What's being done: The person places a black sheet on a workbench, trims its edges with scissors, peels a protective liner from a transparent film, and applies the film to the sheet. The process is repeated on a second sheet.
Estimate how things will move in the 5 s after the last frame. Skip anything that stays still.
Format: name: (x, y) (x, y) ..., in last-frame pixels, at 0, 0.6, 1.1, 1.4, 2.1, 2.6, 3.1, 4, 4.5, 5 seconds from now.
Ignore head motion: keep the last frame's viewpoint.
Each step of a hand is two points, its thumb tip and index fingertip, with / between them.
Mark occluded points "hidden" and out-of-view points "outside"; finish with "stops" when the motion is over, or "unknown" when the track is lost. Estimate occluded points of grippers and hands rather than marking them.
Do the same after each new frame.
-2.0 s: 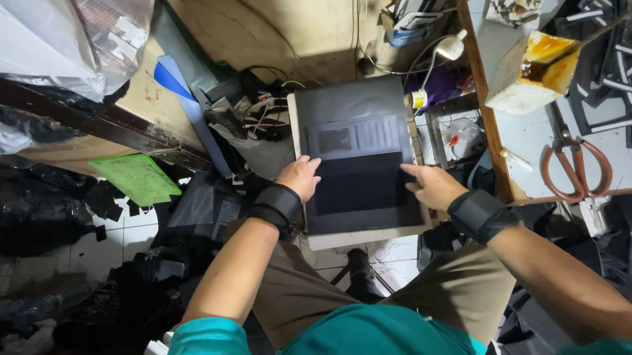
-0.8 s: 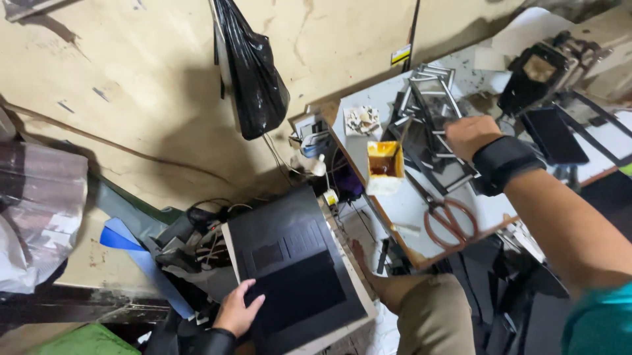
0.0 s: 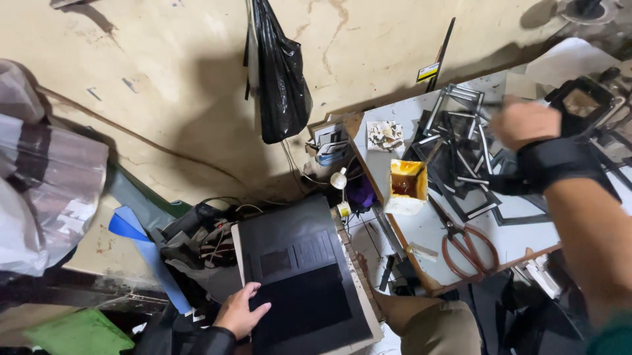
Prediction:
clear film pocket with black border: (499, 108) (446, 150) (265, 350) (261, 334) (296, 341) outside outside outside outside (258, 323)
short white liner strip: hidden hidden (235, 276) (274, 277) (299, 277) (300, 286) (298, 291) (297, 292) (302, 291) outside
long white liner strip: hidden hidden (296, 285) (302, 291) (335, 310) hidden hidden hidden hidden (301, 290)
short white liner strip: hidden hidden outside (283, 329) hidden hidden hidden hidden hidden (287, 345)
left hand: (269, 306)/(262, 287) (291, 279)/(281, 300) (238, 281)/(212, 261) (260, 293)/(255, 276) (278, 299)/(281, 287) (297, 304)/(299, 294) (298, 307)/(303, 299) (300, 306)/(306, 303) (301, 305)/(306, 302) (250, 279)/(257, 274)
right hand: (504, 117)/(513, 122) (555, 138)/(540, 148) outside (325, 321)/(324, 294) (327, 279)/(332, 259) (294, 311)/(292, 306) (302, 311)/(302, 315) (305, 308)/(306, 312) (309, 305)/(307, 306) outside

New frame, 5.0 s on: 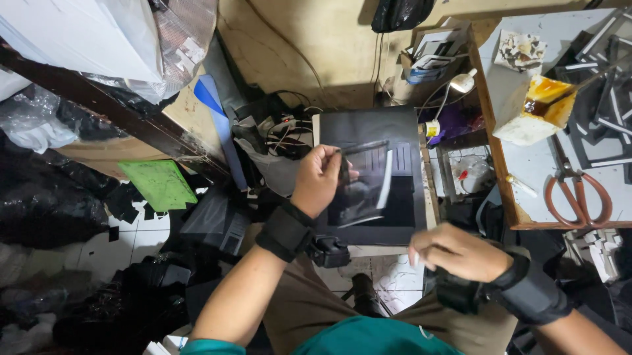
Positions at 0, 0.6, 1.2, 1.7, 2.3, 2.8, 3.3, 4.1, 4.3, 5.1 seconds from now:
clear film pocket with black border: (362, 182) (369, 183) (386, 186) (379, 176) (371, 181) (359, 191) (350, 197) (355, 183) (356, 188) (364, 185)
long white liner strip: (386, 179) (398, 183) (416, 182) (406, 174) (387, 176) (373, 188) (364, 194) (373, 184) (373, 183) (381, 183)
short white liner strip: (360, 221) (373, 230) (390, 238) (387, 225) (392, 228) (381, 235) (369, 236) (372, 233) (374, 232) (380, 229)
left hand: (342, 157)/(347, 155) (337, 142)/(341, 141) (351, 145)/(358, 146) (394, 207)/(393, 201) (390, 213)/(389, 212) (380, 217)/(380, 218) (368, 221)/(369, 219) (374, 215)/(375, 215) (374, 213)/(375, 215) (382, 211)/(382, 212)
right hand: (417, 247)/(424, 261) (421, 259)/(418, 263) (411, 218)/(412, 207) (413, 204)/(414, 186) (407, 209)/(402, 209) (400, 216)/(394, 217) (392, 221)/(382, 215) (397, 220)/(387, 215) (397, 218)/(389, 213) (397, 217)/(393, 210)

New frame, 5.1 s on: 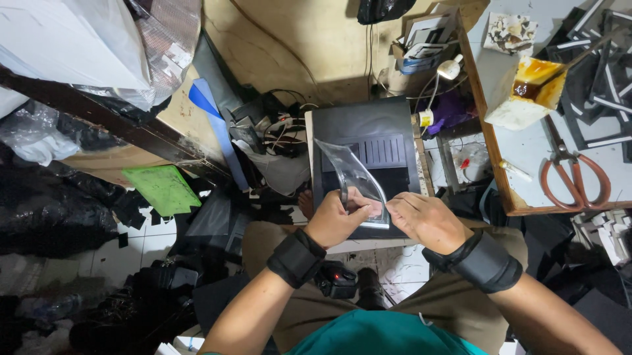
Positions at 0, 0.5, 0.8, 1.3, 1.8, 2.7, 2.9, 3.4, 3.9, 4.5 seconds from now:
clear film pocket with black border: (355, 181) (353, 183) (353, 178) (356, 174) (356, 167) (350, 188) (356, 183) (363, 181) (354, 173) (352, 176)
long white liner strip: (372, 178) (373, 180) (370, 175) (368, 174) (413, 151) (354, 249) hidden hidden hidden hidden
short white liner strip: (374, 226) (373, 222) (376, 223) (377, 224) (357, 224) (366, 209) (377, 209) (385, 188) (384, 175) (384, 175)
left hand: (374, 207)/(375, 209) (372, 204)/(373, 206) (376, 209)/(376, 208) (373, 214)/(372, 212) (355, 211)/(356, 209) (358, 190)/(362, 183) (355, 211)/(356, 194) (362, 208)/(350, 208) (366, 202)/(359, 204) (368, 202)/(361, 202)
right hand: (391, 212)/(387, 206) (396, 205)/(391, 202) (391, 204)/(389, 202) (387, 202)/(387, 205) (443, 164)/(447, 161) (392, 193)/(387, 186) (398, 184)/(393, 176) (383, 203)/(383, 197) (374, 202)/(372, 200) (376, 202)/(372, 201)

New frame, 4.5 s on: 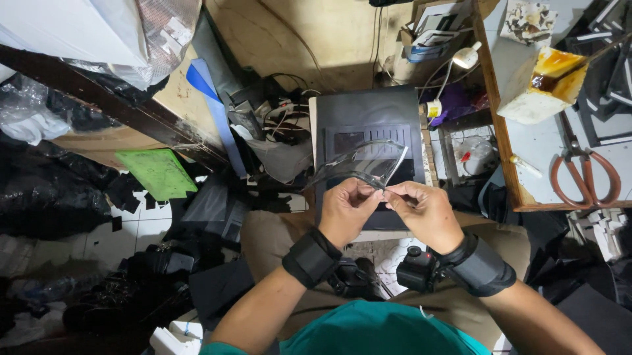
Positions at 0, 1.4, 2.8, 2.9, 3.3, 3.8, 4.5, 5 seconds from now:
clear film pocket with black border: (363, 166) (355, 152) (380, 192) (382, 189) (396, 206) (458, 196) (464, 193) (433, 202)
short white liner strip: (396, 167) (410, 183) (407, 215) (400, 230) hidden hidden hidden hidden
left hand: (379, 193)/(372, 194) (336, 175)/(331, 178) (368, 190)/(370, 186) (366, 185)/(366, 185) (389, 201)/(394, 200) (322, 194)/(313, 180) (314, 199)/(311, 201) (325, 207)/(317, 203)
right hand: (388, 194)/(383, 192) (430, 210)/(427, 212) (429, 221)/(427, 211) (440, 228)/(436, 242) (407, 222)/(428, 188) (484, 196)/(494, 197) (495, 192)/(505, 188) (471, 200)/(475, 199)

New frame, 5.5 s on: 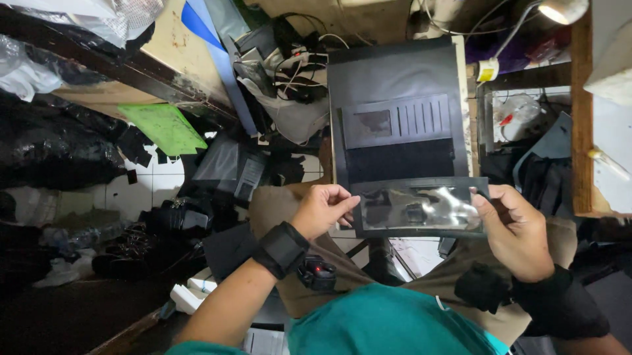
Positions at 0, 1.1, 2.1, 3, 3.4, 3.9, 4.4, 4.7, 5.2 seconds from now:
clear film pocket with black border: (419, 207) (404, 181) (403, 178) (401, 182) (401, 185) stops
left hand: (359, 200)/(354, 206) (354, 179)/(345, 192) (350, 183)/(347, 191) (350, 184)/(346, 191) (354, 184)/(344, 194) (354, 186)/(342, 195) (360, 189)/(341, 187) (357, 192)/(352, 177) (363, 211)/(356, 169)
right hand: (479, 201)/(474, 194) (463, 183)/(466, 172) (457, 179)/(450, 171) (455, 181)/(448, 180) (461, 185)/(452, 174) (458, 185)/(457, 186) (459, 191)/(456, 179) (455, 202)/(452, 175) (457, 210)/(456, 172)

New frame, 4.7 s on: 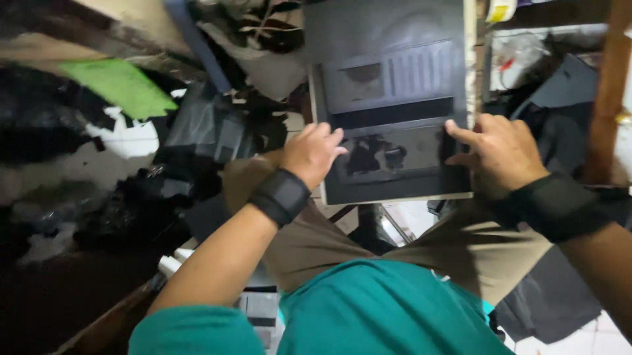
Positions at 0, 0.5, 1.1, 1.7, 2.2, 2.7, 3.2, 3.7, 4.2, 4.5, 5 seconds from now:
left hand: (344, 153)/(338, 137) (351, 173)/(343, 127) (342, 179)/(334, 127) (341, 190)/(344, 140) (350, 169)/(348, 137) (349, 168)/(343, 137) (378, 186)/(388, 171) (375, 190)/(387, 173) (325, 199)/(340, 179) (304, 191)/(315, 170) (331, 197)/(341, 172)
right hand: (451, 161)/(450, 130) (452, 169)/(454, 127) (475, 145)/(469, 126) (446, 153)/(446, 121) (453, 152)/(455, 125) (448, 161)/(456, 130) (422, 192)/(405, 176) (418, 194)/(402, 174) (471, 187)/(456, 166) (484, 189)/(473, 157) (391, 182)/(368, 167)

